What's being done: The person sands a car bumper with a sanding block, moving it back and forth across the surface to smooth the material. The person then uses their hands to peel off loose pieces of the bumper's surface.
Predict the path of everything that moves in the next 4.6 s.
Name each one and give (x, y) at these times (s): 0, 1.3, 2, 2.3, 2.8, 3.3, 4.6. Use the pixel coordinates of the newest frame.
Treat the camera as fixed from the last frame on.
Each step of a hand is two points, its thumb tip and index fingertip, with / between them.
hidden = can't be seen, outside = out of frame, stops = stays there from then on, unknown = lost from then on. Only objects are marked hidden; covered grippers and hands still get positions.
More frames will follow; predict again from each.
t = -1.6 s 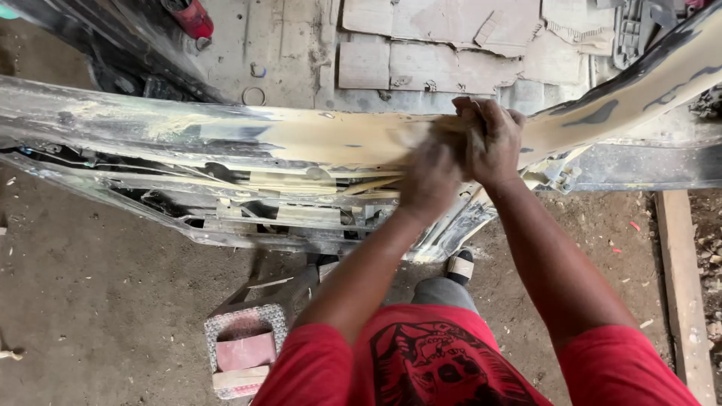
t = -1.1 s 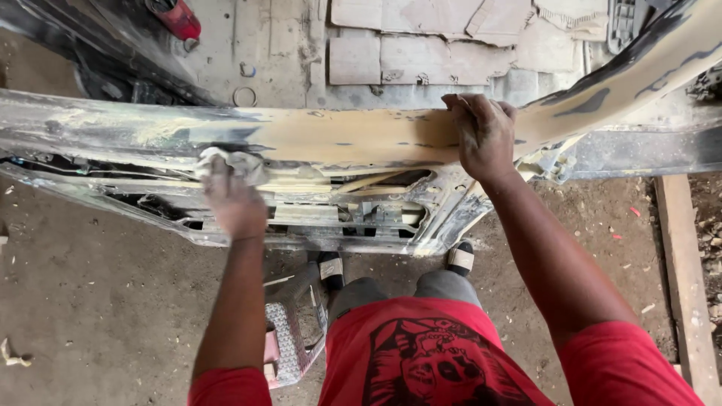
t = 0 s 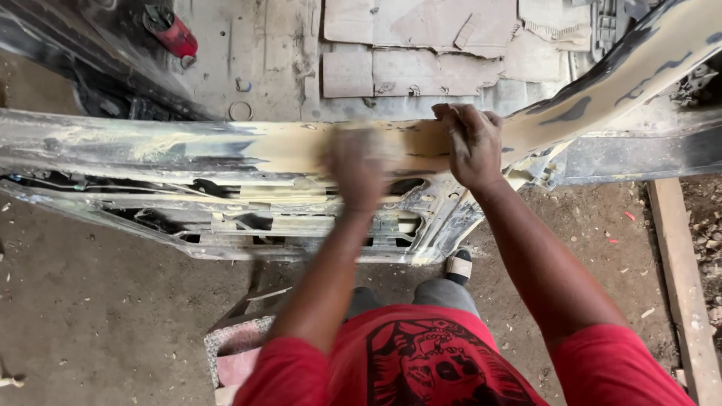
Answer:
small reddish sandpaper piece: (440, 109) (460, 132) (412, 143) (389, 139) (360, 132) (460, 134) (357, 111)
crumpled dusty rag: (372, 148) (297, 148) (409, 176) (402, 172) (495, 126) (542, 136) (397, 143)
left hand: (369, 145)/(371, 130) (312, 160)/(299, 138) (410, 174)/(412, 144) (396, 152)/(394, 141) (366, 130)/(372, 115) (466, 140)/(467, 141) (350, 121)/(361, 119)
right hand: (452, 117)/(441, 112) (470, 141)/(465, 137) (415, 152)/(416, 146) (396, 155)/(399, 141) (501, 129)/(499, 112) (506, 141)/(522, 121) (383, 174)/(384, 155)

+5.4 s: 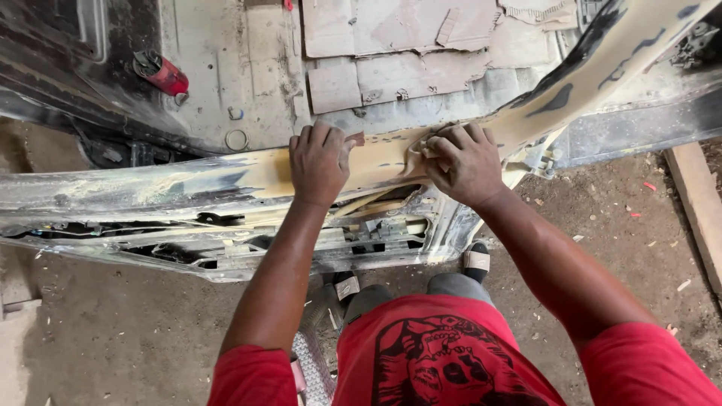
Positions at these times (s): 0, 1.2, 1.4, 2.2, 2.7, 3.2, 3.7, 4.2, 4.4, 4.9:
small reddish sandpaper piece: (354, 140) (357, 139) (361, 135) (405, 132) (358, 142) (298, 150) (366, 142) (356, 149) (291, 159) (287, 156)
crumpled dusty rag: (422, 151) (416, 142) (417, 140) (425, 143) (424, 143) (419, 141) (421, 140) (418, 139) (419, 137) (421, 133)
left hand: (357, 142)/(343, 137) (359, 135)/(347, 137) (361, 140)/(348, 137) (388, 131)/(385, 127) (359, 150)/(357, 145) (298, 154)/(292, 155) (365, 144)/(368, 138) (354, 149)/(354, 144) (296, 167)/(297, 157) (295, 166)/(298, 158)
right hand: (425, 169)/(431, 142) (407, 148)/(431, 134) (409, 146)/(432, 133) (414, 152)/(429, 132) (413, 150)/(430, 135) (414, 148)/(425, 134) (413, 148)/(425, 132) (420, 148)/(423, 132) (419, 143)/(427, 129) (420, 139)/(425, 127)

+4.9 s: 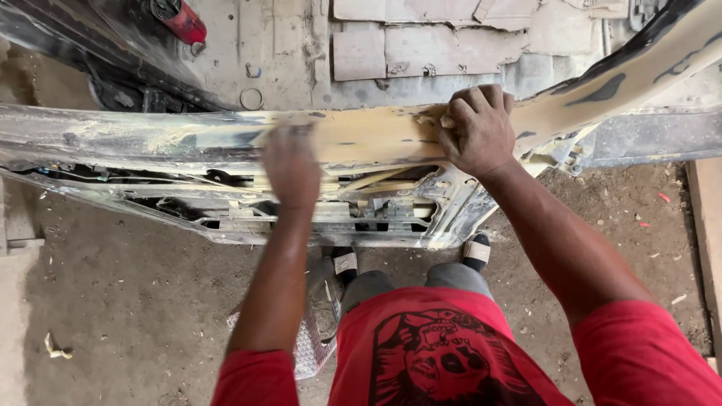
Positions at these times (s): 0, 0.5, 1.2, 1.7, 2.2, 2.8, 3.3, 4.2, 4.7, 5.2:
small reddish sandpaper piece: (302, 130) (341, 146) (328, 155) (326, 145) (312, 144) (446, 147) (404, 151) (293, 146) (328, 148) (372, 145)
crumpled dusty rag: (444, 121) (444, 120) (439, 120) (445, 115) (448, 114) (469, 108) (467, 108) (464, 109) (470, 106) (465, 100)
left hand: (309, 142)/(312, 134) (333, 154)/(340, 144) (335, 157)/(340, 151) (335, 149)/(341, 144) (311, 154)/(313, 140) (433, 147)/(436, 143) (383, 144)/(399, 150) (297, 152)/(302, 148) (329, 152)/(337, 148) (366, 152)/(373, 141)
right hand: (443, 127)/(450, 115) (444, 128)/(451, 114) (438, 124)/(446, 111) (440, 126)/(447, 111) (442, 118)/(450, 109) (468, 103)/(473, 100) (468, 102)/(473, 97) (463, 104)/(470, 102) (473, 103)/(476, 98) (467, 100)/(470, 93)

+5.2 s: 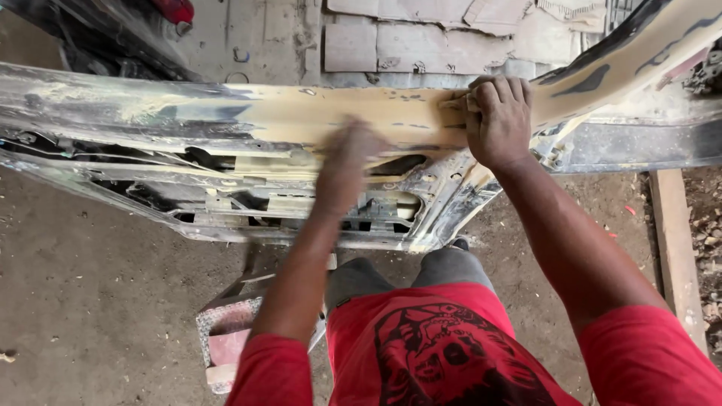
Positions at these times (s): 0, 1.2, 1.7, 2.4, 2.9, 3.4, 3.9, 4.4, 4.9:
small reddish sandpaper piece: (375, 142) (361, 136) (347, 154) (428, 148) (407, 150) (368, 149) (359, 135) (311, 150) (376, 146)
crumpled dusty rag: (468, 104) (467, 103) (466, 108) (473, 112) (477, 114) (478, 114) (495, 118) (493, 120) (508, 108)
left hand: (368, 148)/(375, 138) (362, 143)/(369, 127) (349, 156)/(363, 149) (411, 153)/(419, 141) (393, 153)/(403, 138) (366, 148)/(375, 146) (360, 138)/(367, 137) (319, 143)/(328, 146) (369, 154)/(381, 140)
right hand: (470, 104)/(474, 97) (469, 104)/(473, 98) (474, 112)/(473, 96) (473, 116)/(477, 103) (478, 111)/(480, 101) (477, 115)/(483, 107) (495, 120)/(495, 110) (495, 117)/(499, 114) (502, 119)/(502, 116)

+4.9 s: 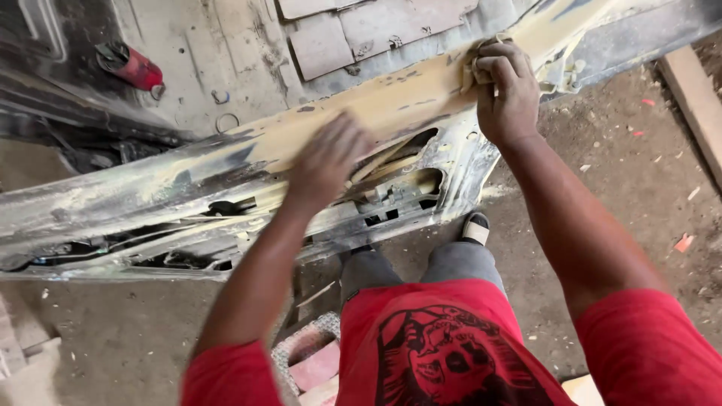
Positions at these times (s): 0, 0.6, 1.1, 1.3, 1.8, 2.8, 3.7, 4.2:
small reddish sandpaper piece: (362, 144) (336, 159) (357, 147) (336, 149) (322, 156) (385, 146) (257, 180) (228, 127)
crumpled dusty rag: (479, 65) (479, 76) (467, 77) (469, 81) (468, 78) (470, 87) (413, 106) (408, 98)
left hand: (358, 154)/(365, 138) (328, 162)/(346, 144) (347, 153)/(358, 135) (335, 159)/(349, 141) (328, 163)/(334, 142) (371, 151)/(385, 134) (242, 189)/(248, 172) (221, 138)/(227, 130)
right hand: (477, 78)/(477, 75) (473, 82)/(476, 79) (461, 86)/(464, 81) (464, 88)/(466, 81) (469, 90)/(468, 84) (465, 92)/(468, 86) (406, 104)/(405, 101) (391, 113)/(388, 105)

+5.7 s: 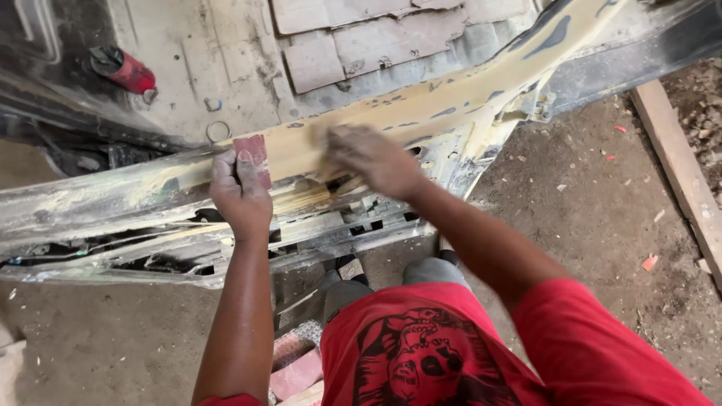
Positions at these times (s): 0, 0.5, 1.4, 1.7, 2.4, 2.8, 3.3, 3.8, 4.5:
small reddish sandpaper piece: (254, 160) (335, 148) (298, 167) (327, 154) (335, 152) (370, 142) (366, 148) (370, 147) (405, 129)
crumpled dusty rag: (336, 142) (407, 108) (335, 130) (498, 76) (483, 88) (483, 84) (486, 85) (461, 76) (459, 70)
left hand: (242, 154)/(245, 158) (324, 144)/(326, 148) (300, 169)/(296, 162) (322, 160)/(317, 153) (330, 161)/(318, 151) (367, 142)/(359, 147) (365, 150)/(348, 147) (375, 148)/(358, 146) (399, 136)/(381, 133)
right hand: (345, 154)/(324, 147) (416, 120)/(402, 114) (348, 150)/(337, 132) (479, 89)/(478, 76) (485, 105)/(482, 93) (480, 98)/(478, 88) (479, 94)/(484, 83) (463, 79)/(464, 64) (461, 79)/(461, 64)

